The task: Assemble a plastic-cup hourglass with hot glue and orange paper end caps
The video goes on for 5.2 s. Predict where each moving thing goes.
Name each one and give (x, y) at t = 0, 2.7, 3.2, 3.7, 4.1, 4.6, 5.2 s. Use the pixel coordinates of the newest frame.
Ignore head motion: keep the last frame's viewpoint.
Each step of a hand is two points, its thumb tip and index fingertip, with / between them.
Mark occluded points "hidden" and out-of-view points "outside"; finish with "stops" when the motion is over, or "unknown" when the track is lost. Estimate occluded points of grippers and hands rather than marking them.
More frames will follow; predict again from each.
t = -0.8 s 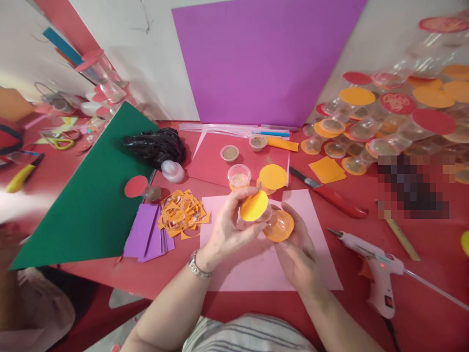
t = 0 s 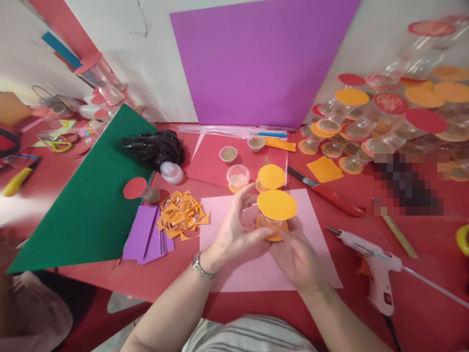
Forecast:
clear plastic hourglass half with orange cap: (276, 206) (280, 206) (273, 210) (265, 203) (267, 205) (259, 204) (265, 210)
left hand: (279, 234)/(256, 184) (289, 240)/(276, 217) (283, 235)/(275, 210) (284, 236)/(273, 215) (286, 240)/(274, 211) (272, 224)/(261, 200) (280, 231)/(268, 211)

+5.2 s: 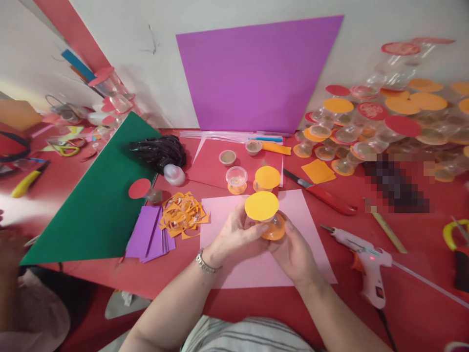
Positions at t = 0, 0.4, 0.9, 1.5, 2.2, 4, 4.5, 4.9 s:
clear plastic hourglass half with orange cap: (262, 207) (271, 213) (272, 206) (270, 210) (274, 213) (278, 237) (278, 244) (275, 240)
left hand: (275, 225)/(265, 209) (280, 230)/(267, 207) (281, 232)/(268, 208) (281, 233)/(267, 208) (282, 236)/(274, 214) (294, 257)/(284, 226) (299, 275)/(283, 232) (291, 268)/(279, 230)

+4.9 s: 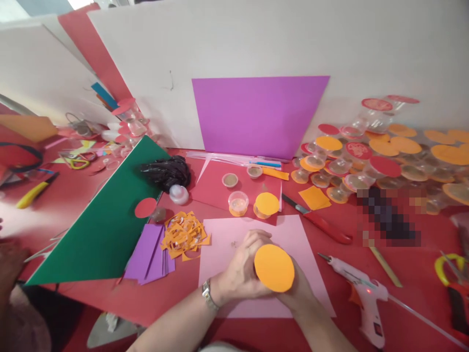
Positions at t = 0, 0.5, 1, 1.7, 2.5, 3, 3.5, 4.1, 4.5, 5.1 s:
clear plastic hourglass half with orange cap: hidden (271, 260) (272, 256) (273, 245) (271, 245) hidden hidden (261, 246) (269, 260) (288, 261)
clear plastic hourglass half with orange cap: (274, 268) (256, 238) (258, 233) (252, 238) (249, 234) (259, 247) (260, 244) (250, 232) (261, 233) (311, 243)
left hand: (289, 299)/(278, 258) (276, 258)/(269, 248) (277, 259)/(267, 241) (276, 257)/(268, 234) (273, 254)/(266, 231) (276, 266)/(271, 242) (278, 268)/(264, 240) (267, 248)/(260, 237) (280, 264)/(271, 255) (267, 251)/(266, 230)

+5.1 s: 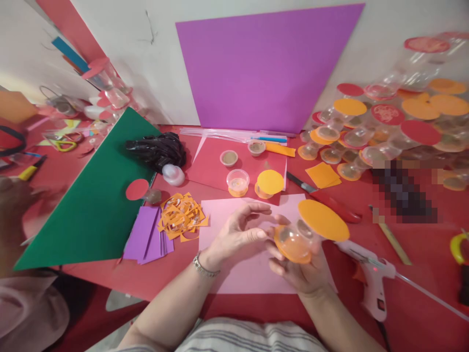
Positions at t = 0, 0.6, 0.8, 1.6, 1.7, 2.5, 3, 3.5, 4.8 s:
clear plastic hourglass half with orange cap: (292, 243) (257, 225) (251, 217) (255, 220) (258, 223) (256, 221) (278, 213) (257, 218) (255, 224)
clear plastic hourglass half with orange cap: (320, 225) (278, 229) (274, 228) (278, 227) (280, 230) (280, 233) (288, 233) (283, 231) (281, 241)
left hand: (269, 234)/(268, 211) (277, 243)/(263, 207) (275, 237)/(265, 211) (276, 239)/(269, 212) (276, 242)/(271, 214) (279, 245)/(274, 218) (275, 245)/(268, 209) (275, 243)/(263, 202) (271, 229)/(263, 224)
right hand: (311, 237)/(278, 223) (270, 237)/(277, 212) (277, 235)/(275, 211) (283, 231)/(275, 212) (285, 227)/(271, 213) (278, 232)/(274, 213) (291, 232)/(295, 215) (272, 237)/(285, 215) (264, 241)/(271, 228)

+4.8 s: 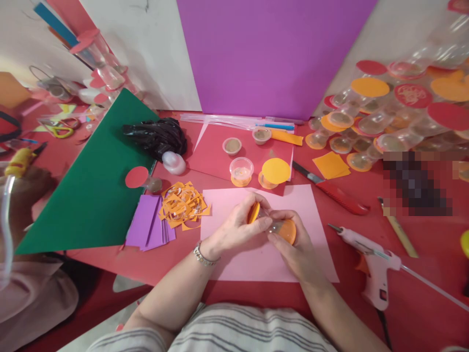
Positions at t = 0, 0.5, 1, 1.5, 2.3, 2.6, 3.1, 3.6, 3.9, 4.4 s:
clear plastic hourglass half with orange cap: (258, 214) (257, 214) (257, 213) (258, 212) (249, 211) (245, 206) (237, 198) (224, 196) (228, 200) (242, 209)
clear plastic hourglass half with orange cap: (284, 231) (284, 230) (285, 232) (285, 233) (286, 237) (288, 238) (294, 235) (282, 215) (274, 214) (274, 213)
left hand: (275, 219)/(266, 214) (273, 218)/(266, 213) (272, 218)/(266, 212) (272, 217)/(264, 212) (256, 201)/(259, 204) (252, 198)/(254, 198) (242, 189)/(244, 190) (211, 171)/(233, 187) (212, 191)/(237, 191) (262, 234)/(249, 198)
right hand: (266, 231)/(274, 218) (267, 232)/(275, 219) (268, 233)/(275, 220) (273, 235)/(275, 221) (292, 235)/(279, 222) (299, 243)/(281, 223) (307, 241)/(291, 219) (274, 219)/(282, 202) (273, 218)/(276, 203) (279, 234)/(282, 210)

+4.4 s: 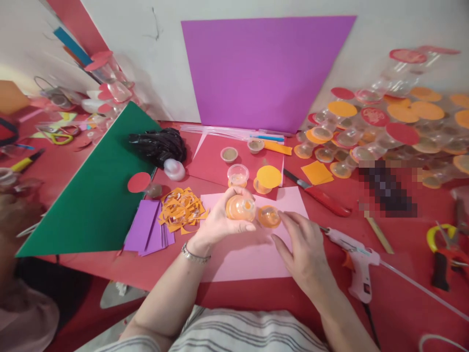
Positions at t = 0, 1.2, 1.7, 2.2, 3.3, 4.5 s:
clear plastic hourglass half with orange cap: (240, 209) (247, 225) (242, 220) (240, 225) (242, 230) (243, 230)
pink hot glue gun: (358, 257) (359, 259) (340, 252) (319, 246) (298, 237) hidden
left hand: (259, 230)/(246, 200) (255, 232)/(252, 216) (252, 231)/(247, 211) (251, 232)/(246, 214) (249, 239)/(252, 221) (254, 241)/(251, 223)
right hand: (274, 235)/(276, 212) (352, 264)/(372, 272) unknown

